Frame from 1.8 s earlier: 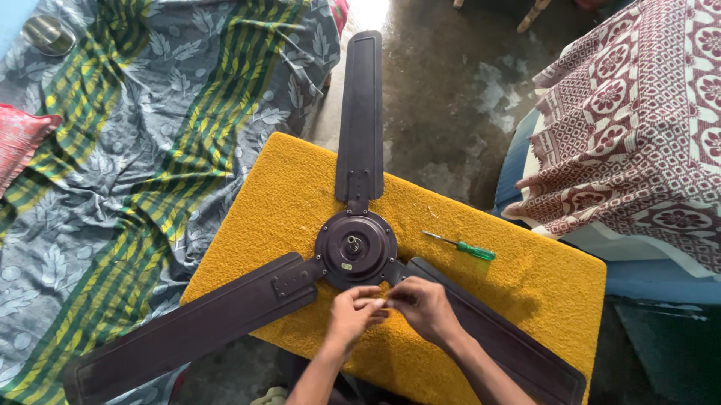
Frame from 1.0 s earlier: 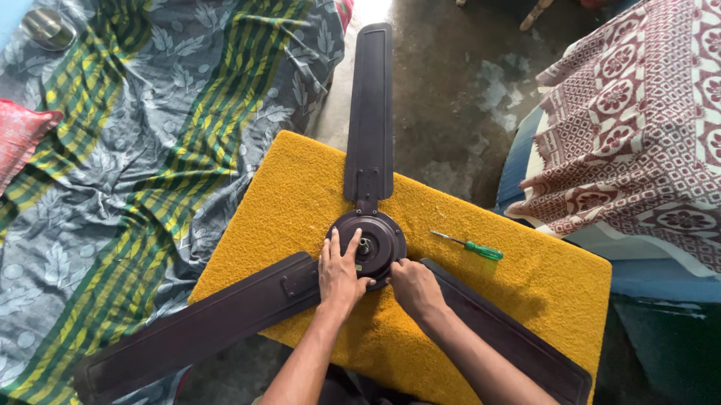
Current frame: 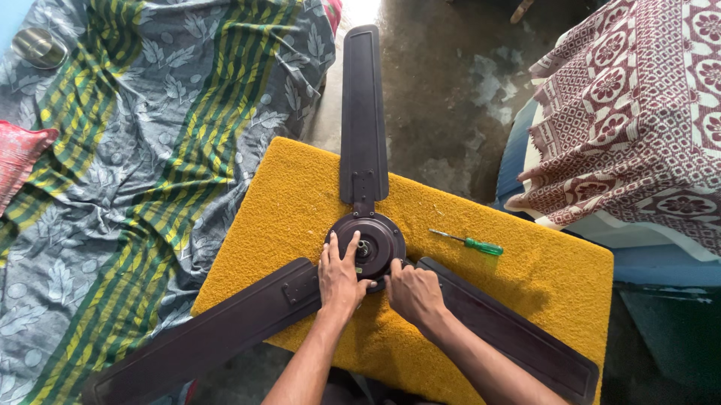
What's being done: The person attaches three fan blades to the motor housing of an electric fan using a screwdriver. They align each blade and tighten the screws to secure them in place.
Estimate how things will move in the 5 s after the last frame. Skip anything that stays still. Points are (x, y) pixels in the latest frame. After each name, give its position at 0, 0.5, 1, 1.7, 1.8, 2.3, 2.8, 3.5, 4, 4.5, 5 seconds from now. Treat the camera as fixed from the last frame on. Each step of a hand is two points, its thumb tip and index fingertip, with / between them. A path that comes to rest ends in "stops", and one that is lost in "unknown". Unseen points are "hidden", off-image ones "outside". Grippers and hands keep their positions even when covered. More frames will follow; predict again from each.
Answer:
green-handled screwdriver: (469, 243) (469, 243) (469, 243) (465, 241) (467, 239) (445, 271) (411, 263) (404, 261) stops
left hand: (371, 285)/(356, 232) (371, 285)/(357, 231) (369, 284)/(357, 230) (380, 281)/(349, 228) (384, 276)/(345, 219) (382, 276)/(347, 211) stops
right hand: (387, 277)/(402, 279) (385, 282)/(406, 277) (383, 280)/(406, 290) (472, 250)/(465, 233) (473, 246)/(469, 233) (445, 277)/(446, 266) (425, 273)/(417, 266) (420, 274)/(411, 266) (417, 274)/(407, 268) (417, 267)/(413, 255) (417, 269)/(418, 263)

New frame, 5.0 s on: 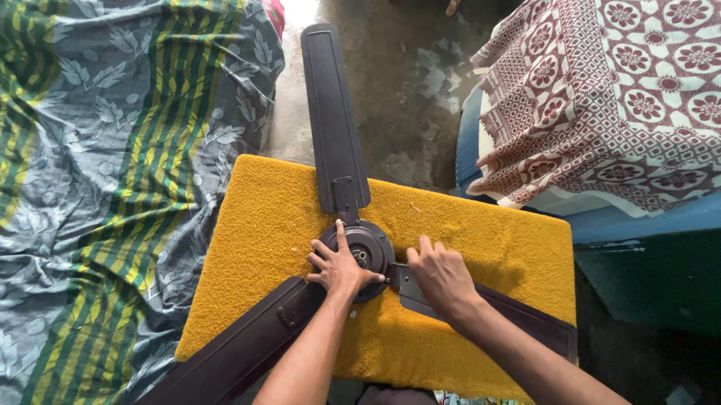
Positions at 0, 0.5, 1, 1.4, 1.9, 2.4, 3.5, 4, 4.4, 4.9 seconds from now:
green-handled screwdriver: (407, 264) (409, 263) (410, 260) (409, 261) (412, 263) (430, 269) (417, 281) (413, 280) stops
right hand: (424, 266)/(425, 260) (422, 260)/(431, 260) (412, 258)/(430, 263) (429, 267)/(430, 265) (429, 270)/(434, 274) (428, 270)/(438, 268) (418, 294)/(420, 284) (414, 290)/(420, 284) (413, 289)/(424, 286) (428, 281)/(423, 268)

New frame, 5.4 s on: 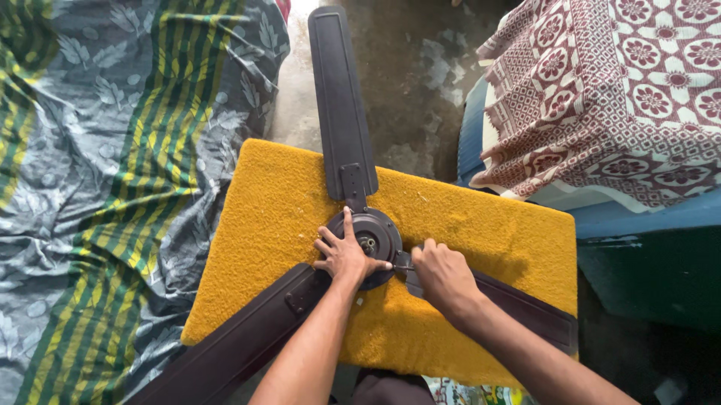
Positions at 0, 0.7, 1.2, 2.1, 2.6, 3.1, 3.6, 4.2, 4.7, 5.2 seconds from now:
green-handled screwdriver: (412, 269) (417, 272) (415, 273) (412, 270) (408, 268) (413, 276) (406, 271) (443, 280) (460, 272) (457, 265)
left hand: (390, 269)/(345, 208) (375, 267)/(331, 210) (374, 267)/(332, 210) (373, 266)/(332, 209) (374, 267)/(331, 208) (373, 266)/(330, 208) (375, 267)/(334, 208) (373, 265)/(330, 208) (366, 278)/(324, 218) (365, 276)/(325, 221)
right hand: (431, 271)/(427, 262) (423, 279)/(434, 268) (424, 283)/(430, 266) (428, 283)/(425, 263) (425, 276)/(424, 269) (417, 280)/(430, 282) (414, 280)/(419, 279) (430, 295)/(454, 287) (450, 281)/(461, 281) (447, 277)/(459, 277)

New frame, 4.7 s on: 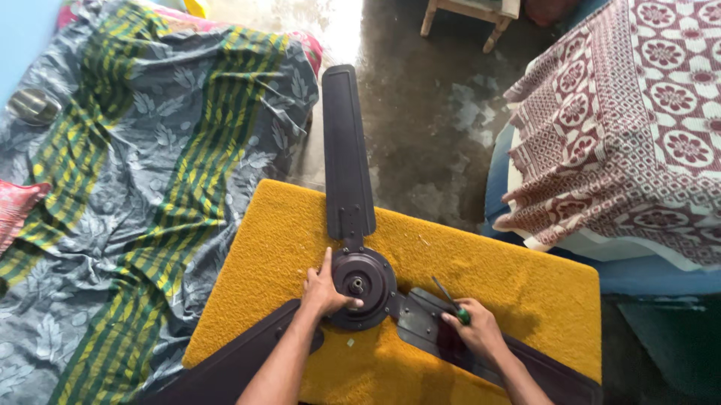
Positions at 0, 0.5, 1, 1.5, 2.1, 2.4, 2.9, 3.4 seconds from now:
green-handled screwdriver: (456, 308) (455, 301) (447, 326) (453, 329) (453, 323) (411, 280) (383, 257) (380, 258)
left hand: (358, 307)/(323, 246) (357, 305)/(325, 248) (356, 299)/(340, 238) (358, 303)/(342, 242) (361, 315)/(337, 253) (366, 326)/(339, 251) stops
right hand: (445, 317)/(458, 319) (444, 313)/(458, 314) (436, 334)/(451, 334) (442, 335)/(459, 337) (447, 333)/(463, 332) (411, 286)/(427, 293) (374, 257)/(387, 257) (376, 256)/(390, 260)

